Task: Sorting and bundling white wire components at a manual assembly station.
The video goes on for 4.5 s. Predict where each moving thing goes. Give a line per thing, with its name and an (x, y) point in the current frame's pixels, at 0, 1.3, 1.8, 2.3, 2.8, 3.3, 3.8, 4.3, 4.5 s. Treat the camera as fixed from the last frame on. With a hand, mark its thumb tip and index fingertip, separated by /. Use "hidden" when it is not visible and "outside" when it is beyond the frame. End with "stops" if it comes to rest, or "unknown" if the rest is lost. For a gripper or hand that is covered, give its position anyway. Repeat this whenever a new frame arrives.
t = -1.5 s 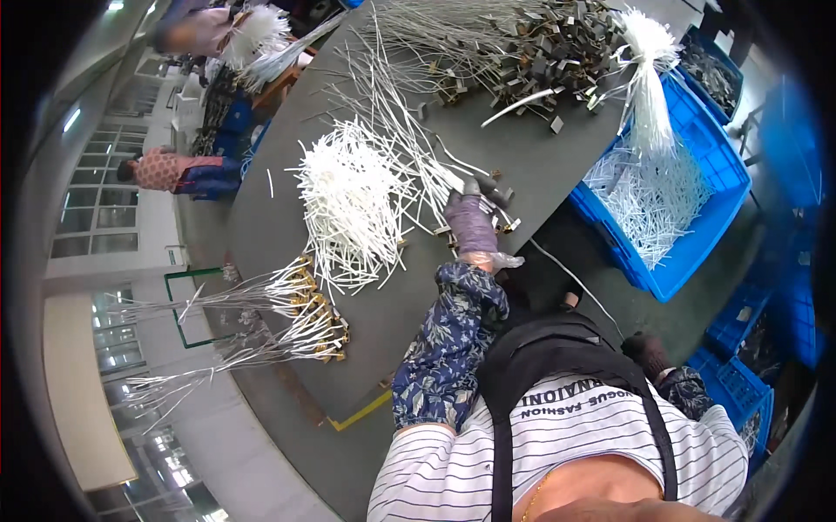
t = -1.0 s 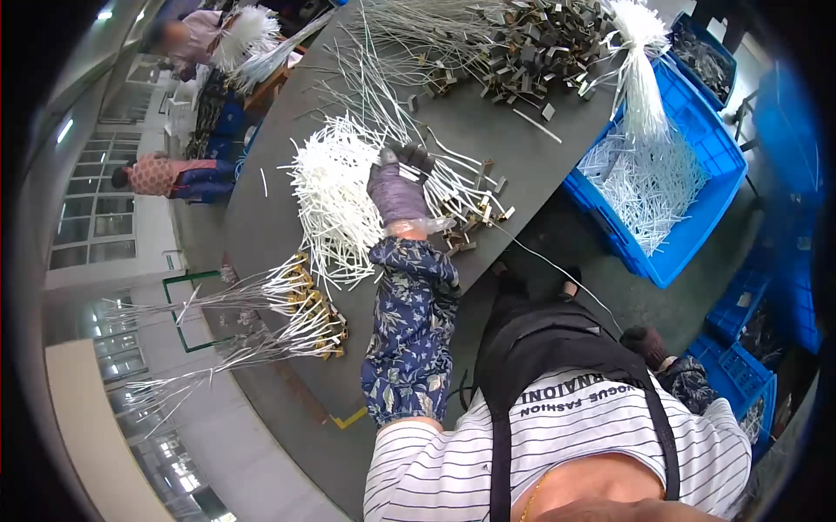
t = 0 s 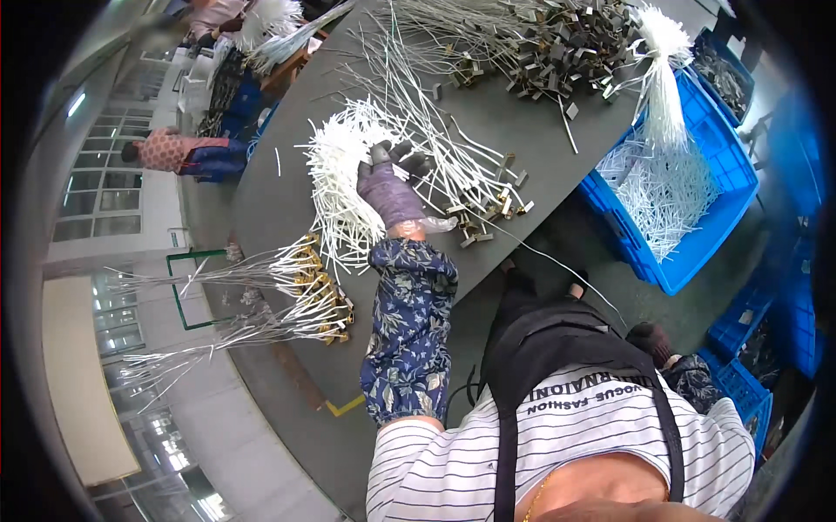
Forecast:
single wire with metal end: hidden hidden hidden hidden hidden hidden (468, 113) (569, 238) (571, 248)
few white sleeves: hidden (421, 193) (421, 191) (448, 186) (470, 174) (452, 174) (447, 134) (435, 99) (380, 83)
left hand: (376, 146)/(386, 146) (425, 196)/(425, 203) (434, 199)/(439, 205) (450, 195)/(448, 198) (476, 185)/(475, 187) (456, 189)/(455, 191) (462, 131)/(477, 135) (452, 97)/(462, 103) (393, 79)/(410, 83)
right hand: (631, 344)/(629, 341) (480, 171)/(481, 157) (473, 115)/(463, 101) (506, 137)/(511, 118) (497, 151)/(497, 135) (508, 92)/(510, 87) (521, 165)/(520, 164) (657, 338)/(659, 335) (644, 316)/(646, 316)

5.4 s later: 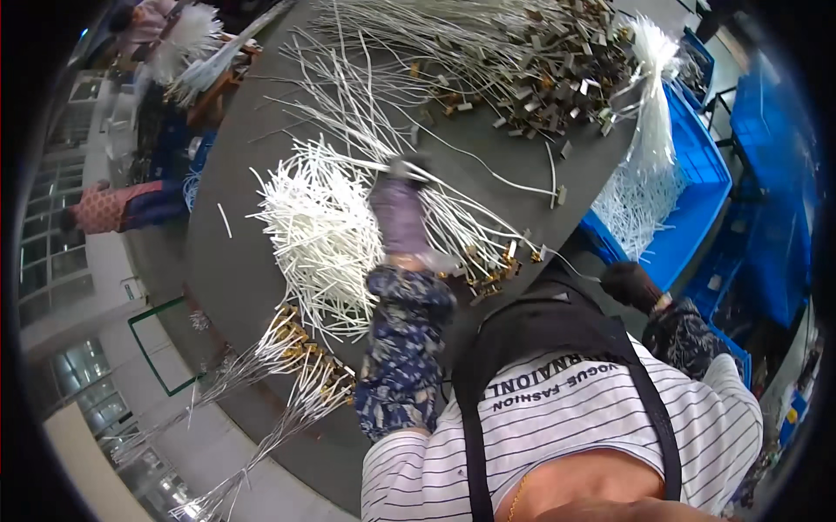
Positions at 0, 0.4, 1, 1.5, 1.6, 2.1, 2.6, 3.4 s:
bundle of sleeved wires with brass ends: (438, 202) (438, 202) (438, 202) (417, 190) (421, 188) (437, 161) (449, 166) (465, 175)
single wire with metal end: (555, 254) (440, 90) hidden hidden hidden hidden hidden hidden
single wire with metal end: (473, 157) (462, 148) (448, 136) hidden hidden hidden hidden hidden
few white sleeves: (366, 164) (465, 137) (402, 243) (425, 226) (441, 221) (499, 189) (417, 233) hidden
left hand: (428, 166)/(437, 167) (469, 159)/(462, 168) (410, 243)/(417, 244) (441, 232)/(449, 234) (452, 229)/(457, 230) (507, 216)/(503, 217) (435, 241)/(432, 246) (434, 181)/(388, 166)
right hand: (604, 276)/(606, 282) (502, 165)/(499, 156) (523, 193)/(524, 192) (473, 217)/(473, 196) (467, 208)/(467, 189) (458, 194)/(458, 190) (476, 208)/(473, 205) (508, 218)/(504, 219)

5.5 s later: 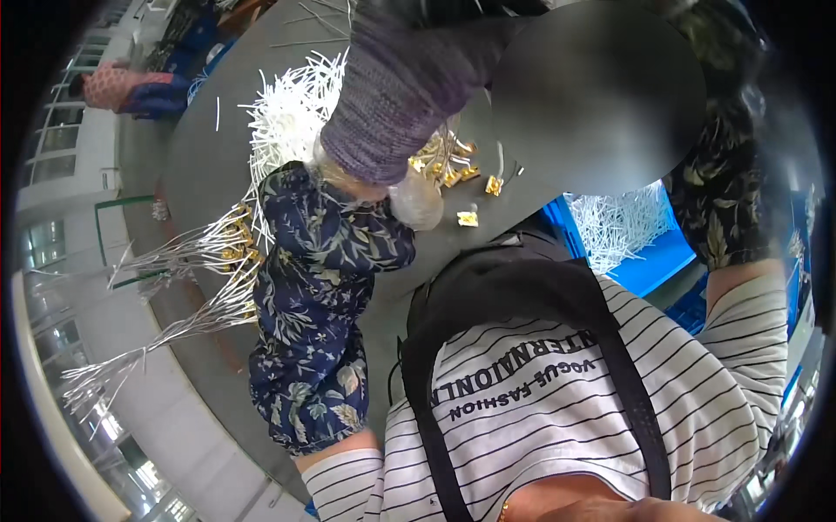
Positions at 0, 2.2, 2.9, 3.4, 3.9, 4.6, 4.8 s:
bundle of sleeved wires with brass ends: (444, 150) (399, 113) (406, 93) (353, 40) (340, 15) (383, 17) (427, 8)
white tie strip: hidden hidden hidden (469, 37) outside (511, 10) (472, 54)
left hand: (507, 6)/outside (371, 69)/(384, 95) (333, 83)/(375, 70) (348, 63)/(403, 7) (350, 22)/(378, 7) (384, 29)/(405, 5) (443, 29)/(443, 13)

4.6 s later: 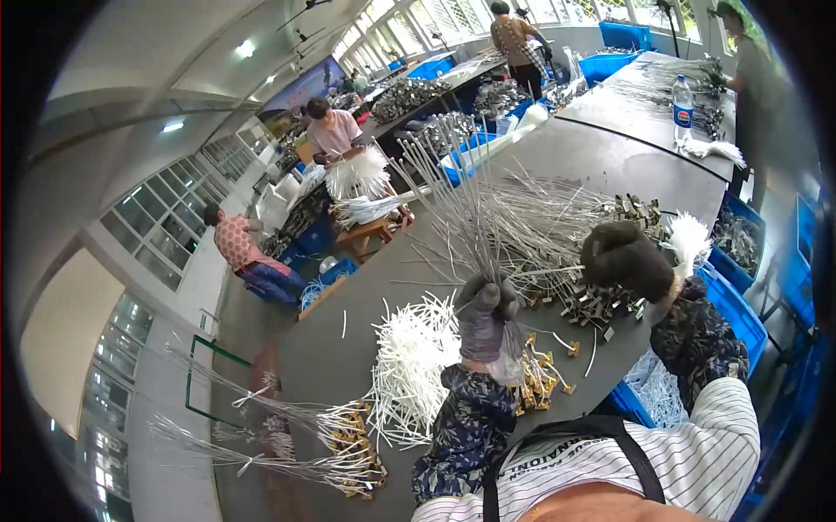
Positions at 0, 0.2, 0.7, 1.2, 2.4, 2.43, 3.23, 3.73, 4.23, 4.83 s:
bundle of sleeved wires with brass ends: (494, 281) (513, 274) (497, 294) (512, 311) (501, 310) (496, 313) (527, 291) (522, 352) (507, 336) (498, 306)
white tie strip: (549, 270) (528, 306) (435, 259) (511, 308) hidden hidden hidden hidden hidden (488, 277)
left hand: (496, 288)/(503, 271) (522, 286)/(521, 274) (478, 299)/(507, 292) (500, 299)/(502, 290) (493, 292)/(485, 284) (492, 293)/(483, 287) (486, 304)/(480, 294) (526, 302)/(509, 291) (514, 295)/(506, 280) (461, 282)/(461, 281)
right hand: (594, 275)/(595, 271) (558, 358)/(558, 349) (511, 272)/(497, 264) (530, 314)/(518, 308) (509, 277)/(506, 271) (509, 278)/(507, 273) (546, 266)/(527, 253) (537, 251)/(521, 247) (505, 264)/(491, 259) (542, 293)/(538, 280)

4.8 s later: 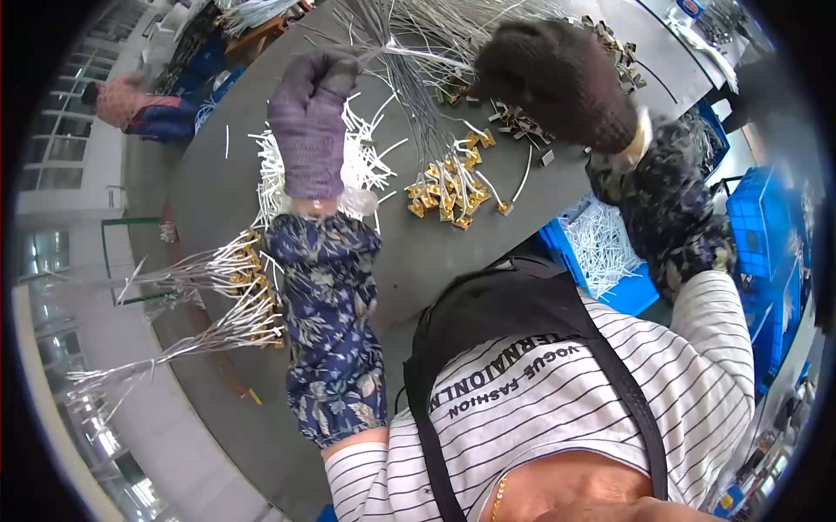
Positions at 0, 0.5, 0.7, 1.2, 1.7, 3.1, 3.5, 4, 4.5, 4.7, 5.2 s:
bundle of sleeved wires with brass ends: (411, 98) (388, 45) (354, 25) (437, 2) (322, 23) (394, 138) (168, 446) (181, 410) (173, 388) stops
white tie strip: (398, 51) (435, 95) (408, 83) (490, 68) hidden hidden (184, 451) (189, 415) (187, 409) stops
handful of white sleeves: hidden hidden hidden hidden hidden hidden hidden hidden hidden (321, 212) (301, 210)
left hand: (350, 59)/(351, 58) (420, 22)/outside outside outside outside (323, 123)/(326, 114) (131, 430)/(137, 412) (143, 405)/(147, 397) (310, 279)/(310, 280) (340, 214)/(315, 227) (306, 221)/(291, 218)
right hand: (489, 88)/(486, 67) (481, 199)/(483, 195) (472, 190)/(472, 184) (464, 178)/(463, 175) (457, 160)/(453, 153) unknown

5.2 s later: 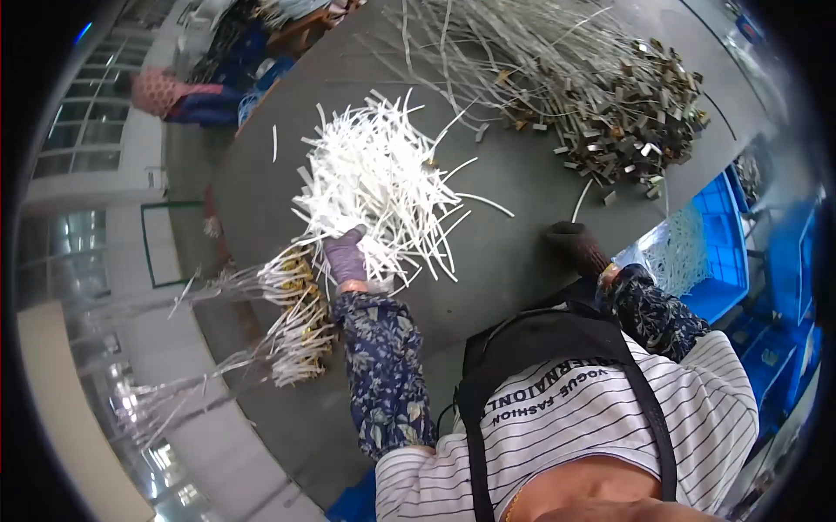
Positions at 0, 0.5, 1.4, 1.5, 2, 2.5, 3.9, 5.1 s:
handful of white sleeves: (353, 224) (351, 232) (375, 257) (334, 266) (360, 259) (473, 300) (390, 192) (393, 224)
left hand: (358, 238)/(342, 232) (364, 222)/(367, 214) (388, 261)/(383, 253) (344, 256)/(350, 265) (392, 253)/(384, 245) (466, 297)/(472, 288) (403, 196)/(394, 189) (401, 228)/(398, 223)
right hand: (547, 238)/(544, 238) (446, 230)/(437, 233) (338, 200)/(343, 182) (345, 203)/(357, 165) (380, 256)/(375, 246) (426, 200)/(436, 187) (428, 189)/(433, 177) (517, 181)/(525, 180)

